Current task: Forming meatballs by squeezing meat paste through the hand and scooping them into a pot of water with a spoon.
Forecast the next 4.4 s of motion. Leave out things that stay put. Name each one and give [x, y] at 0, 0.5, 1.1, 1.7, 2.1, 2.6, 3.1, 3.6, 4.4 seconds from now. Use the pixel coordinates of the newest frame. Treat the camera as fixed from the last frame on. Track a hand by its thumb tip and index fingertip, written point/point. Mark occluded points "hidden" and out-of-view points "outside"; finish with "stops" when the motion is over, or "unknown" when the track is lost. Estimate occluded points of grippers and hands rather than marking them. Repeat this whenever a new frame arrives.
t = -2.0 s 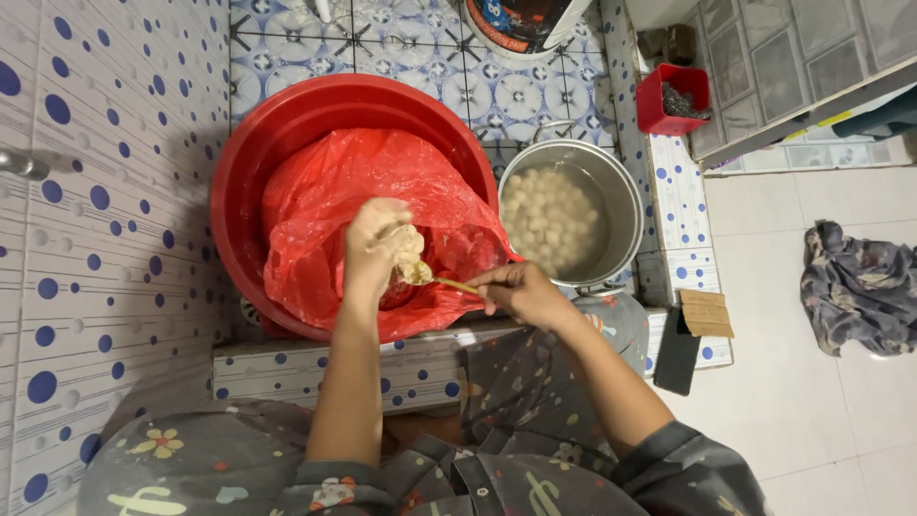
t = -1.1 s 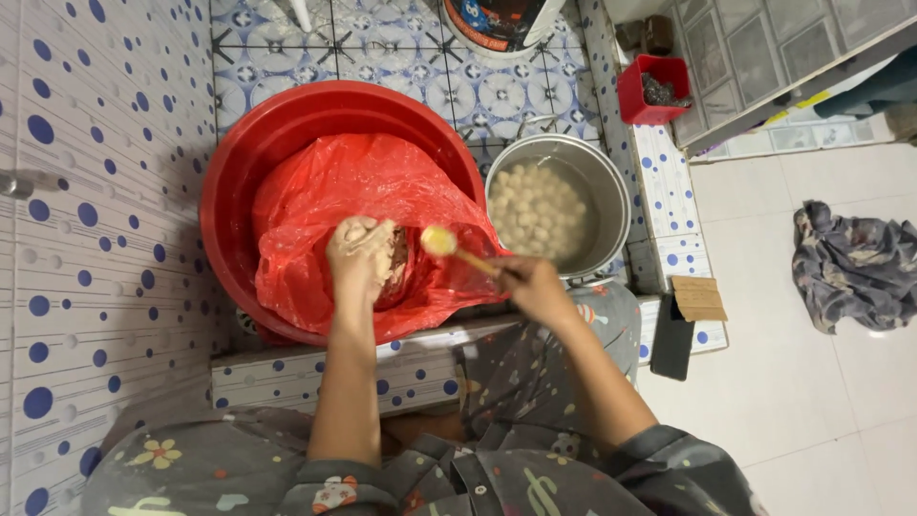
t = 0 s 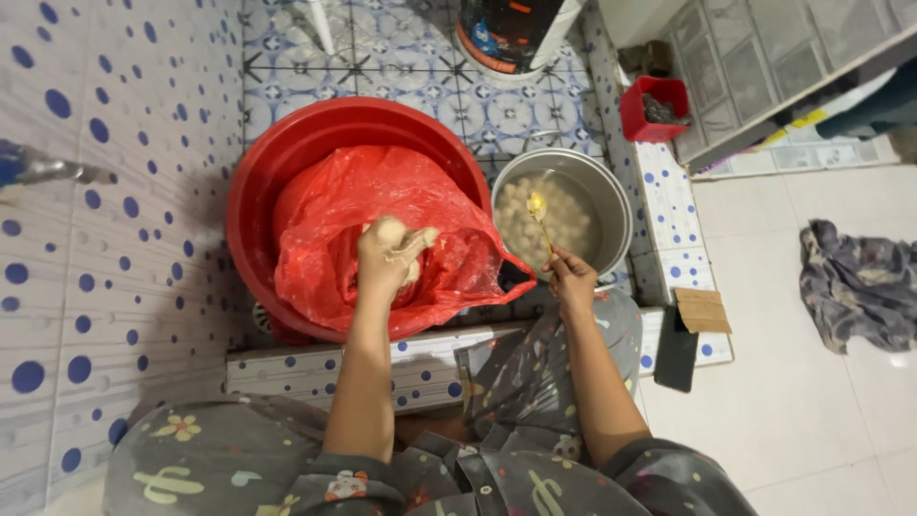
gold metal spoon: [546, 232] [540, 235] [540, 234] [511, 213] [441, 227] [440, 257] [545, 223] [558, 220] [480, 264]
handful of beige meat paste: [400, 244] [392, 244] [390, 240] [394, 246] [402, 253] [397, 244] [402, 244] [402, 243] [424, 217]
small beige meatball: hidden hidden hidden hidden [397, 239] [410, 243] [528, 205] hidden hidden
left hand: [430, 228]/[409, 237] [411, 242]/[395, 232] [427, 232]/[411, 217] [420, 227]/[409, 232] [425, 239]/[411, 237] [420, 257]/[406, 236] [423, 247]/[412, 243] [422, 237]/[412, 247] [476, 243]/[462, 227]
right hand: [555, 255]/[554, 247] [550, 257]/[549, 247] [550, 256]/[548, 247] [532, 247]/[528, 234] [487, 261]/[468, 246] [476, 280]/[463, 275] [563, 248]/[555, 237] [569, 237]/[562, 231] [499, 271]/[489, 275]

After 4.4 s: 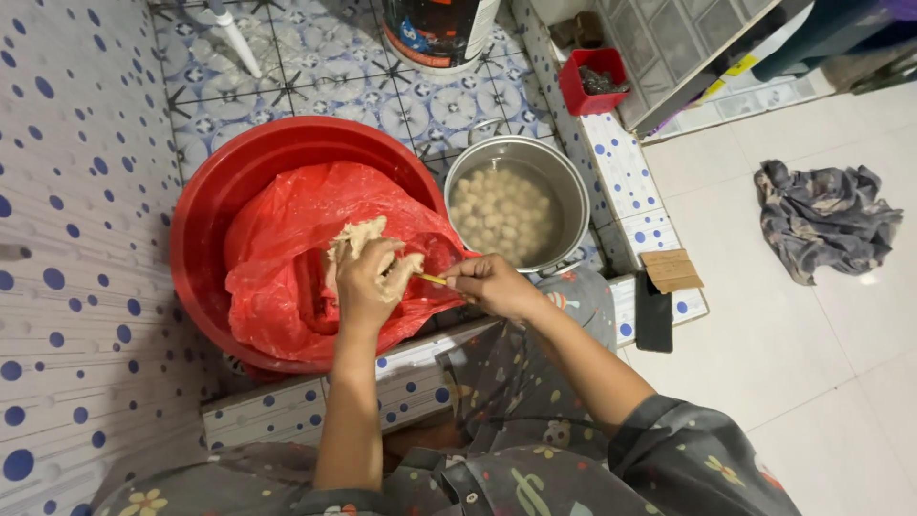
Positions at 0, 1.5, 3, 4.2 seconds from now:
gold metal spoon: [431, 278] [467, 255] [411, 251] [495, 226]
handful of beige meat paste: [364, 242] [351, 269] [354, 273] [358, 272]
left hand: [422, 258]/[404, 246] [372, 256]/[359, 250] [379, 268]/[360, 250] [378, 267]/[370, 270]
right hand: [451, 282]/[442, 287] [485, 279]/[478, 271] [447, 277]/[431, 265] [518, 246]/[509, 237]

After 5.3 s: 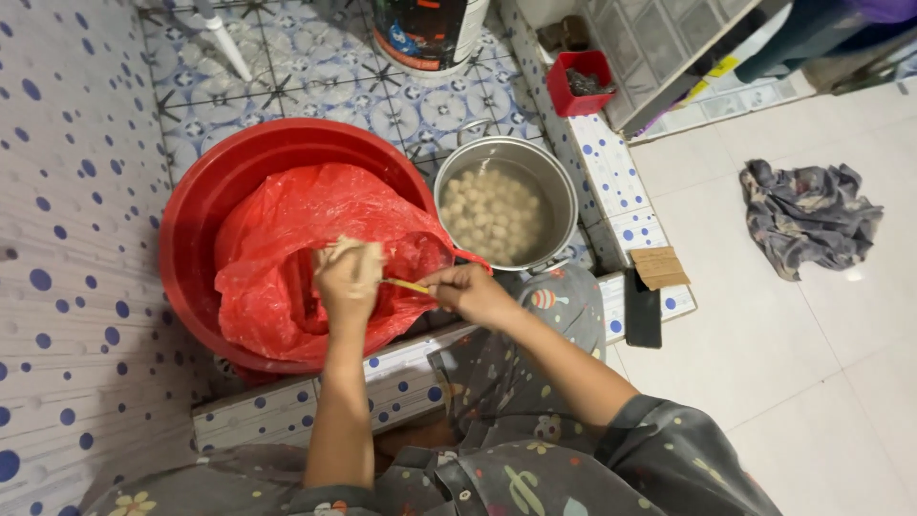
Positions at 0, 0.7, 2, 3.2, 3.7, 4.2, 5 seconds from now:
gold metal spoon: [404, 284] [390, 285] [449, 265] [451, 266] [403, 254] [373, 279] [511, 211]
handful of beige meat paste: [355, 259] [352, 266] [340, 272] [337, 272] [346, 271] [353, 278] [356, 275]
small beige meatball: hidden hidden hidden hidden hidden [345, 268] [495, 207]
left hand: [374, 252]/[376, 258] [322, 246]/[342, 254] [348, 247]/[348, 253] [363, 266]/[346, 261] [371, 271]/[350, 250] [375, 269]/[336, 254] [376, 274]/[368, 276]
right hand: [434, 293]/[422, 289] [435, 304]/[416, 290] [471, 288]/[465, 277] [472, 290]/[465, 278] [445, 280]/[426, 266] [416, 296]/[394, 288] [527, 225]/[521, 219]

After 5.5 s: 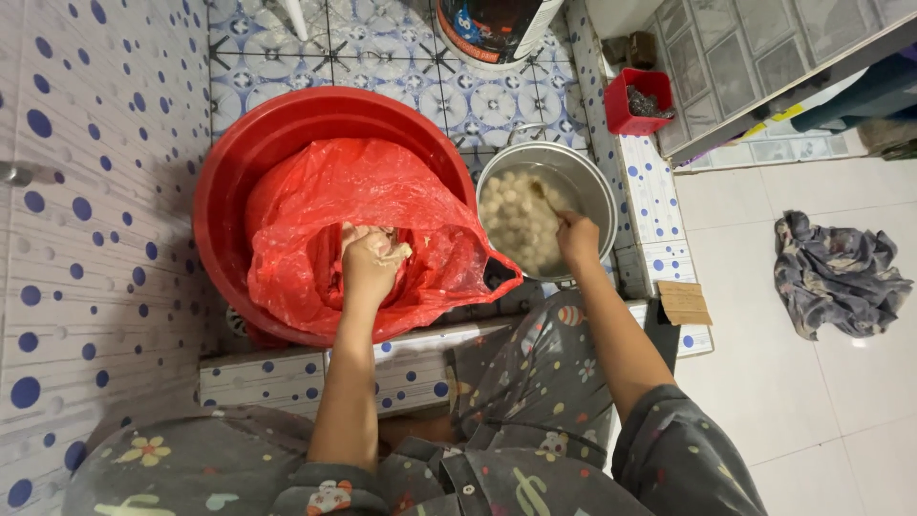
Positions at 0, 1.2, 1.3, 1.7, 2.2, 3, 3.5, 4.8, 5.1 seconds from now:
gold metal spoon: [550, 205] [412, 287] [405, 289] [396, 273] [421, 278] [402, 276] [396, 287] [472, 264] [476, 263]
handful of beige meat paste: [381, 251] [375, 257] [369, 256] [369, 254] [374, 261] [362, 253] [365, 255] stops
left hand: [405, 241]/[386, 252] [373, 225]/[370, 236] [367, 222]/[359, 230] [329, 220]/[371, 234] [349, 219]/[361, 255] [348, 227]/[363, 233] [343, 218]/[358, 230] [401, 243]/[380, 248] [359, 214]/[379, 260]
right hand: [564, 222]/[558, 214] [438, 318]/[426, 303] [432, 321]/[418, 304] [443, 306]/[420, 289] [449, 301]/[438, 291] [440, 314]/[422, 296] [447, 320]/[425, 307] [491, 294]/[482, 280] [495, 291]/[487, 279]

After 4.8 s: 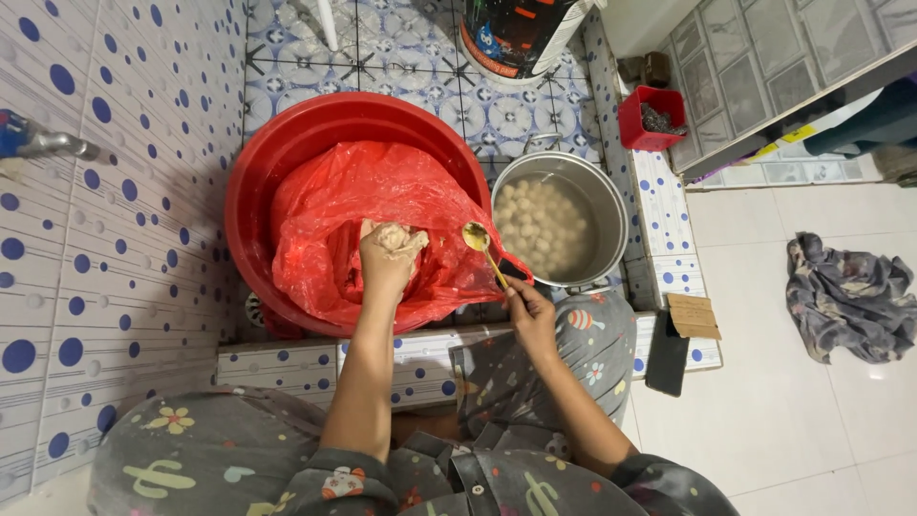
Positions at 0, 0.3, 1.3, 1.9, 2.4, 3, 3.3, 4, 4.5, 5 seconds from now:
gold metal spoon: [491, 261] [495, 261] [490, 262] [490, 260] [491, 261] [492, 250] [487, 243] [450, 238] [444, 263] [565, 221]
small beige meatball: hidden hidden hidden hidden hidden hidden [399, 230] [406, 237] [415, 249] [550, 206]
left hand: [425, 236]/[404, 239] [387, 205]/[402, 250] [427, 232]/[415, 219] [403, 224]/[403, 235] [424, 240]/[411, 238] [431, 243]/[419, 222] [421, 240]/[417, 233] [431, 245]/[416, 235] [419, 256]/[416, 245] [419, 257]/[412, 254]
right hand: [509, 290]/[500, 276] [513, 289]/[505, 276] [509, 291]/[503, 278] [509, 290]/[504, 277] [510, 290]/[505, 276] [513, 279]/[509, 264] [512, 273]/[507, 258] [492, 269]/[472, 254] [481, 280]/[469, 274] [582, 240]/[573, 232]

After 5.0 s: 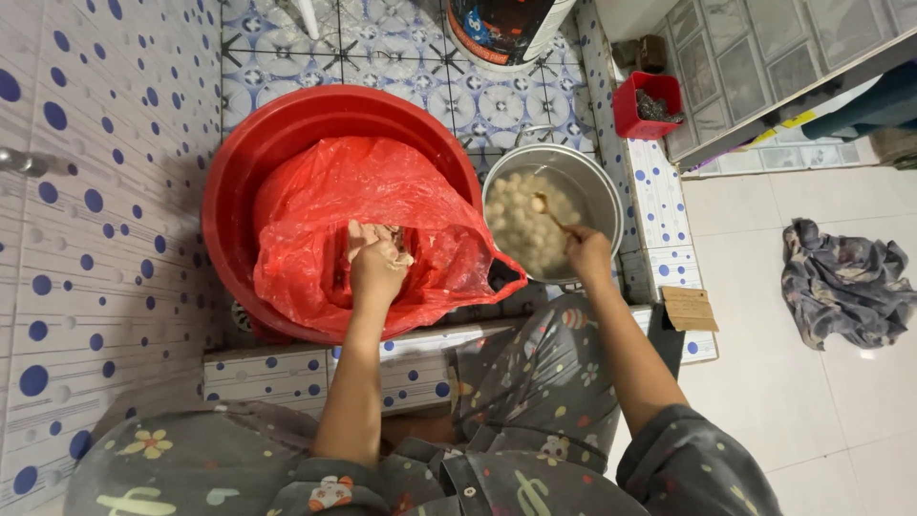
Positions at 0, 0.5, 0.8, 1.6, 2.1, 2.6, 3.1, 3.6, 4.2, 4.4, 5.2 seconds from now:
gold metal spoon: [555, 219] [567, 219] [573, 210] [596, 207] [608, 204] [607, 207] [594, 215] [586, 223] stops
handful of beige meat paste: [387, 255] [381, 251] [373, 251] hidden hidden [391, 236] [363, 243] [346, 250] [371, 256] [365, 257] [362, 257]
left hand: [406, 261]/[398, 257] [395, 259]/[389, 254] [383, 258]/[376, 251] [412, 232]/[400, 223] [417, 235]/[407, 229] [394, 252]/[388, 230] [358, 237]/[357, 229] [351, 236]/[330, 227] [382, 239]/[371, 225] [389, 243]/[370, 252] [388, 238]/[374, 244]
right hand: [571, 239]/[563, 230] [585, 235]/[578, 229] [587, 232]/[580, 225] [602, 236]/[601, 225] [611, 230]/[611, 219] [609, 233]/[608, 222] [596, 242]/[595, 229] [594, 248]/[591, 237] stops

